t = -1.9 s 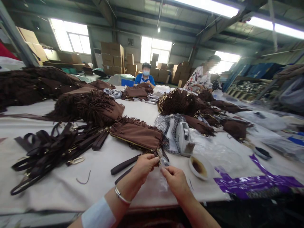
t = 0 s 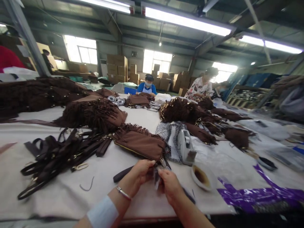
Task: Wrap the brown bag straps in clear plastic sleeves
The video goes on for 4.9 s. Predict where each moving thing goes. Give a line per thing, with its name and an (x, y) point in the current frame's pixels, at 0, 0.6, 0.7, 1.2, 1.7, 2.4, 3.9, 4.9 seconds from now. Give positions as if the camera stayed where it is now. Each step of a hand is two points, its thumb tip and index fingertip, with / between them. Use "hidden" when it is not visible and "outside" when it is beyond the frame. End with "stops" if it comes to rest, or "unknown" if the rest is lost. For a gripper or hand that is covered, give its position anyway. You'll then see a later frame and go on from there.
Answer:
brown strap in clear plastic sleeve: (183, 191) (182, 184) (182, 184) (183, 185) (182, 184) (184, 189) (185, 191) (183, 188)
small clear plastic wrap: (158, 174) (156, 172) (156, 173) (155, 175) (153, 170) (159, 177) (155, 172) (154, 174)
left hand: (157, 161)/(155, 163) (157, 162)/(154, 163) (157, 163)/(156, 165) (152, 170)/(154, 174) (148, 167)/(149, 168) (155, 171)/(158, 169) (150, 173)/(152, 175) (151, 168)/(152, 172)
right hand: (158, 168)/(159, 176) (155, 162)/(155, 168) (155, 162)/(154, 167) (157, 162)/(157, 169) (153, 167)/(155, 172) (156, 172)/(155, 171) (156, 174)/(156, 173) (152, 180)/(153, 182)

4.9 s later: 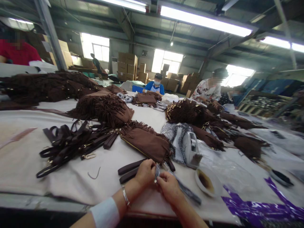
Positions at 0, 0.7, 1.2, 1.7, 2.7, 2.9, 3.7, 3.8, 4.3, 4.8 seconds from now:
brown strap in clear plastic sleeve: (185, 189) (187, 192) (187, 190) (187, 190) (188, 184) (188, 183) (192, 187) (191, 187) (191, 188) (189, 187)
small clear plastic wrap: (157, 172) (155, 169) (158, 169) (155, 166) (156, 167) (155, 168) (162, 168) (161, 169) (162, 169) (158, 172)
left hand: (154, 166)/(155, 170) (157, 172)/(158, 176) (161, 170)/(159, 176) (153, 166)/(153, 170) (155, 167)/(156, 172) (156, 166)/(158, 172) (167, 184)/(169, 182) (159, 176)/(161, 178) (156, 169)/(159, 169) (153, 166)/(156, 167)
right hand: (155, 178)/(155, 179) (160, 166)/(158, 169) (163, 169)/(162, 168) (161, 167)/(157, 168) (160, 167)/(156, 170) (161, 167)/(158, 170) (162, 169)/(163, 178) (162, 169)/(163, 176) (161, 168)/(163, 175) (157, 171)/(158, 175)

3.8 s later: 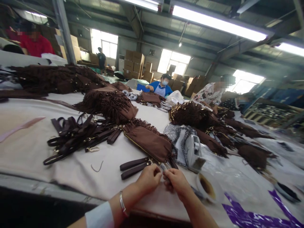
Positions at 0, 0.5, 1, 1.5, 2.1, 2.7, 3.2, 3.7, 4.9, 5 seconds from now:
brown strap in clear plastic sleeve: (193, 189) (193, 191) (191, 189) (187, 186) (189, 187) (188, 188) (188, 187) (189, 189) (184, 183) (184, 183)
small clear plastic wrap: (163, 168) (164, 169) (160, 171) (159, 166) stops
left hand: (161, 175)/(163, 177) (157, 169)/(160, 168) (155, 165)/(158, 166) (161, 168)/(158, 173) (159, 170)/(156, 170) (158, 166)/(158, 172) (154, 171)/(156, 172) (157, 167)/(157, 173) (160, 163)/(157, 171) (160, 163)/(157, 171)
right hand: (164, 169)/(164, 176) (164, 168)/(165, 174) (159, 170)/(159, 174) (157, 175)/(155, 178) (162, 166)/(159, 163) (164, 166)/(162, 167) (162, 166)/(159, 168) (165, 164)/(162, 165) unknown

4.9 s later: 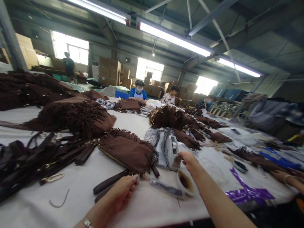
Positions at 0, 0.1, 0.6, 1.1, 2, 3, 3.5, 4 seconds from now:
brown strap in clear plastic sleeve: (164, 187) (164, 187) (163, 187) hidden hidden (167, 192) (166, 193) (161, 194)
small clear plastic wrap: (137, 178) (137, 178) (136, 177) (137, 181) (136, 181) (136, 184) (135, 185) (133, 184)
left hand: (139, 174)/(137, 183) (139, 173)/(138, 183) (138, 176)/(138, 185) (137, 184)/(136, 188) (135, 185)/(136, 189) (135, 185)/(134, 189) (137, 185)/(136, 194) (134, 184)/(134, 191)

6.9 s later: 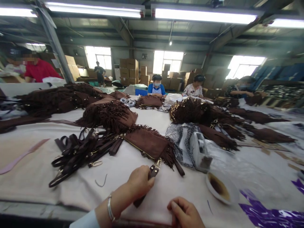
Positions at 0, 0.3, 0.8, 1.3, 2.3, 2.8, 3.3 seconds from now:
brown wrist strap: (142, 193) (145, 196) (147, 187) (147, 189) (146, 193) (155, 194) (160, 189)
brown wrist strap: (146, 187) (169, 196) (168, 183) (174, 184) (184, 185) stops
left hand: (154, 176)/(151, 178) (156, 170)/(156, 174) (145, 150)/(146, 151) (149, 162)/(148, 167) (158, 171)/(158, 172) (167, 167)/(161, 173) (168, 167)/(164, 171)
right hand: (168, 202)/(168, 209) (163, 181)/(163, 187) (167, 177)/(167, 170) (150, 162)/(151, 168) (163, 183)/(164, 191) (163, 172)/(161, 181) (167, 176)/(168, 187)

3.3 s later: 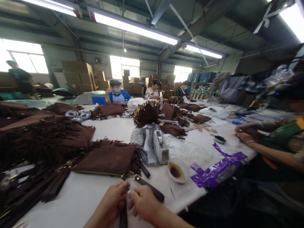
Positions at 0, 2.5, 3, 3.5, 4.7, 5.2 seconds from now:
brown wrist strap: (124, 212) hidden (126, 194) (126, 197) (120, 223) (121, 220)
small clear plastic wrap: hidden hidden (181, 152) (189, 151) (128, 196) (132, 207)

